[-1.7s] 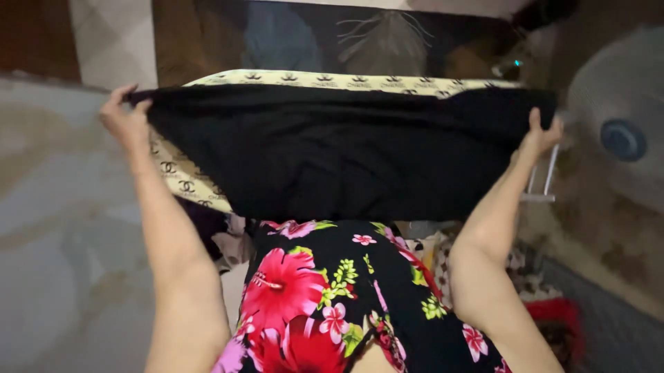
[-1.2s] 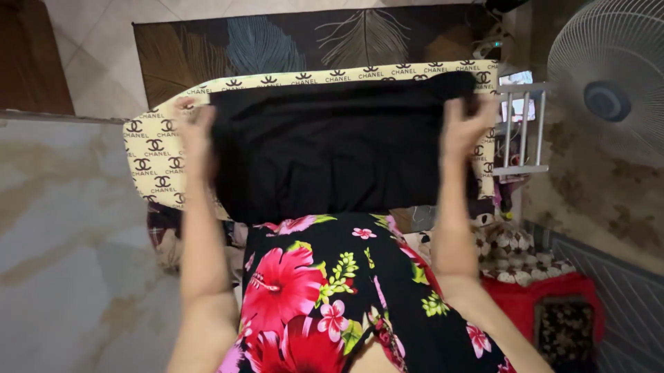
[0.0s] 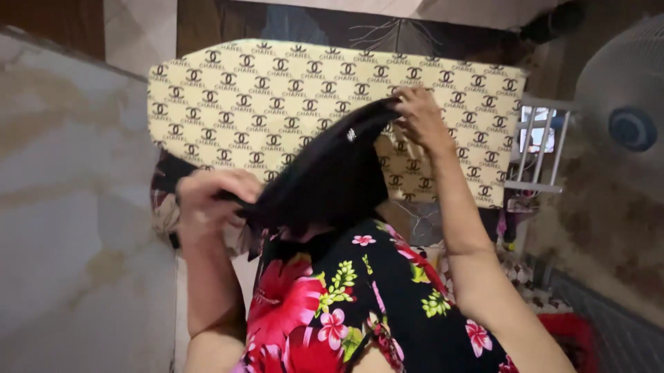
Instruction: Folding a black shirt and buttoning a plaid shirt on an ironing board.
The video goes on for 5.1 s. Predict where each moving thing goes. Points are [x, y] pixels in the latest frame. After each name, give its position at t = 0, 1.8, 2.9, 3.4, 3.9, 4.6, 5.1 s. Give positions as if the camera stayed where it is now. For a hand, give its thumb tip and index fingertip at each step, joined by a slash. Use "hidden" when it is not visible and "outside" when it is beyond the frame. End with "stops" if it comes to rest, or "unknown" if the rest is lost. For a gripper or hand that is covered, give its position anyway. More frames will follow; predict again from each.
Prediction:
black shirt: [327, 176] [340, 78] [353, 111] [349, 131] [348, 137] [386, 108] [396, 52]
left hand: [241, 208]/[245, 196] outside [276, 187]/[282, 180] [311, 85]/[285, 72] [293, 83]/[291, 77] [308, 92]/[296, 47] [311, 94]/[324, 86]
right hand: [393, 124]/[385, 110] [558, 34]/[562, 30] [436, 182]/[422, 169] [404, 67]/[401, 70] [413, 79]/[417, 76] [476, 100]/[486, 72] [474, 118]/[485, 94]

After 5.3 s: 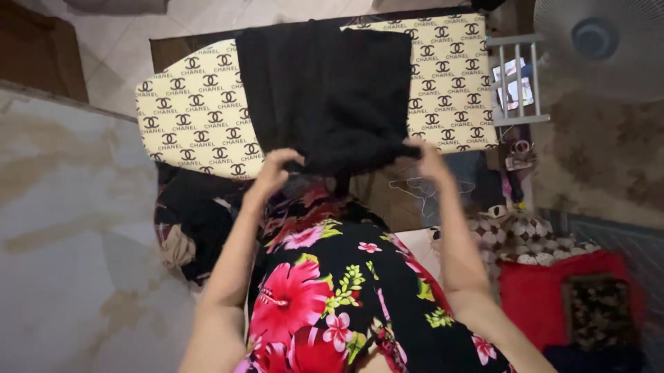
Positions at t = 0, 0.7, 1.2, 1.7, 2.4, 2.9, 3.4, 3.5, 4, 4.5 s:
black shirt: [327, 98] [327, 92] [325, 97] [323, 99] [329, 104] [327, 96] [316, 107] [312, 110] [322, 114] [337, 136]
left hand: [285, 174]/[300, 164] [317, 132]/[289, 116] [308, 167]/[296, 153] [299, 164]/[307, 162] [286, 200]/[299, 185] [284, 129]/[280, 118] [260, 134]/[253, 123] [253, 136]/[247, 121] [267, 178]/[276, 163] [285, 174]/[282, 168]
right hand: [401, 163]/[405, 142] [352, 110]/[378, 94] [365, 151]/[370, 134] [365, 188]/[367, 147] [382, 207]/[370, 193] [395, 113]/[394, 103] [394, 136]/[399, 122] [402, 134]/[407, 116] [389, 177]/[378, 167] [431, 160]/[424, 150]

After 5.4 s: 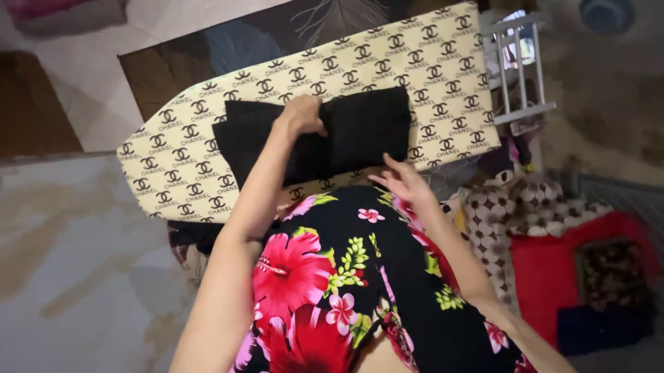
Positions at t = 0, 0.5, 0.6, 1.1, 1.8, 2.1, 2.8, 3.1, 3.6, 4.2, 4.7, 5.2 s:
black shirt: [322, 135] [344, 74] [354, 55] [321, 129] [309, 107] [303, 126] [322, 192] [347, 215] [399, 196] [416, 167] [380, 169] [388, 170]
folded brown floral garment: [612, 275] [612, 275] [612, 275] [612, 275] [612, 275] [612, 275] [612, 275] [612, 275] [612, 275] [612, 275] [612, 275] [513, 175]
left hand: [323, 134]/[318, 110] [311, 93]/[309, 63] [299, 92]/[296, 57] [303, 171]/[304, 156] [282, 118]/[268, 119] [295, 151]/[280, 125] [308, 215]/[304, 182] [330, 229]/[331, 199] [376, 162]/[388, 173] [407, 164]/[405, 154] [367, 170]/[363, 172] [374, 170]/[372, 162]
right hand: [395, 159]/[396, 163] [378, 92]/[385, 70] [363, 99]/[375, 71] [351, 175]/[349, 163] [325, 122]/[356, 99] [316, 143]/[331, 110] [333, 220]/[326, 201] [367, 224]/[344, 214] [393, 210]/[391, 200] [400, 201]/[404, 189] [410, 205]/[403, 199] [442, 189]/[440, 192]

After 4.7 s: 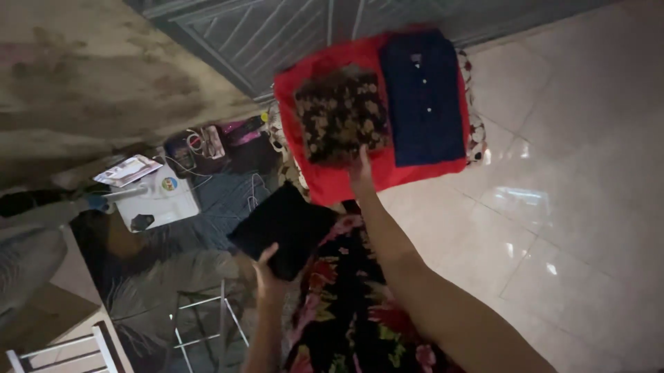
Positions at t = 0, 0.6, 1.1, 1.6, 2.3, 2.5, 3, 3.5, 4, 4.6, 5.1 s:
black shirt: [282, 228] [289, 214] [317, 194] [379, 148] [378, 155] [381, 157] [368, 155] [378, 146] [378, 146] hidden hidden
folded brown floral garment: [340, 116] [339, 75] [342, 76] [357, 76] [369, 76] [359, 81] [331, 94] [331, 94] [331, 94] hidden hidden
left hand: [277, 245]/[285, 233] [281, 233]/[279, 218] [304, 214]/[308, 203] [341, 149]/[318, 142] [356, 147]/[338, 140] [361, 142]/[344, 130] [359, 156]/[340, 137] [334, 191]/[328, 176] [318, 240]/[314, 234] [320, 288]/[316, 282] [323, 280]/[321, 277]
right hand: [364, 147]/[358, 145] [357, 110]/[362, 107] [366, 115]/[364, 106] [409, 137]/[415, 116] [398, 102]/[405, 93] [398, 95]/[411, 88] [366, 159]/[368, 133] [388, 156]/[392, 138] [396, 170]/[392, 162] [264, 281]/[261, 276] [261, 271]/[257, 273]

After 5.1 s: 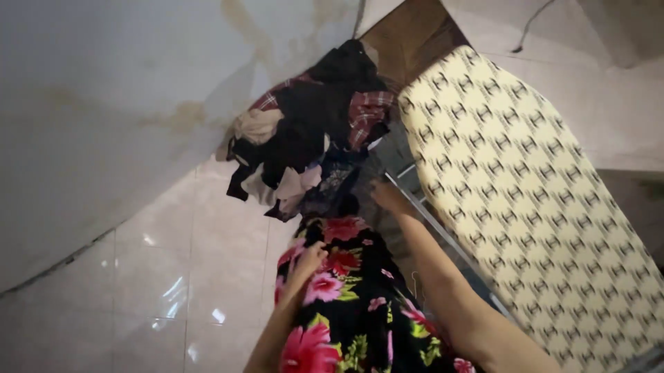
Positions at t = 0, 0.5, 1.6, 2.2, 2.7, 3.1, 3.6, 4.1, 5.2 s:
crumpled black garment: [296, 140] [296, 140] [341, 162] [309, 151] [324, 118] stops
maroon plaid shirt: [365, 114] [365, 114] [365, 114] [365, 114] [365, 114] [393, 69] [402, 71] [333, 76] [329, 163]
left hand: [326, 254]/[326, 247] [325, 241]/[323, 235] [322, 144]/[336, 134] [262, 137]/[275, 134] [343, 199]/[348, 198] [328, 187]/[332, 188] [335, 196]/[338, 196] [333, 185]/[338, 186] [312, 183]/[306, 171]
right hand: [372, 196]/[370, 184] [353, 144]/[346, 135] [406, 152]/[399, 136] [369, 175]/[367, 165] [368, 138]/[368, 134] [386, 89]/[394, 70] [387, 81]/[383, 76] [369, 138]/[368, 137] [389, 181]/[377, 170]

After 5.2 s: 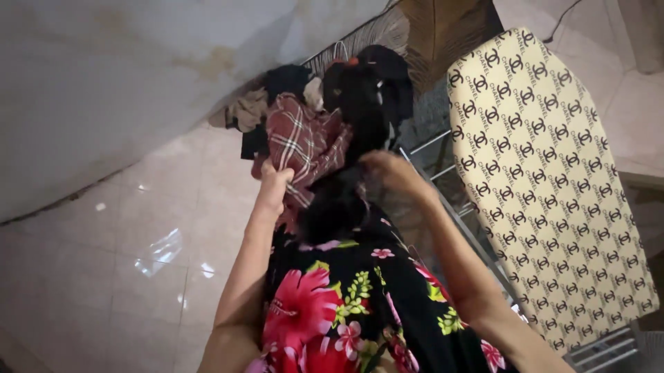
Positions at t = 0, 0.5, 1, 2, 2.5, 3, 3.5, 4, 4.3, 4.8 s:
maroon plaid shirt: [303, 150] [295, 172] [243, 141] [343, 177] [369, 143] [561, 199] [639, 262] [636, 236] [609, 201] outside
pink plastic hanger: hidden hidden hidden [365, 90] [423, 72] [654, 133] outside outside outside [645, 57]
left hand: [289, 171]/[284, 156] [263, 232]/[260, 186] [167, 189]/[155, 166] [335, 145]/[318, 148] [359, 105]/[356, 105] [528, 84]/[541, 48] [619, 160]/outside outside outside outside
right hand: [372, 172]/[359, 159] [315, 105]/[309, 95] [350, 96]/[338, 97] [370, 86]/[362, 95] [435, 88]/[436, 68] [597, 206]/[607, 197] [655, 267]/[645, 257] [642, 300]/[634, 288] [499, 280]/[494, 269] outside

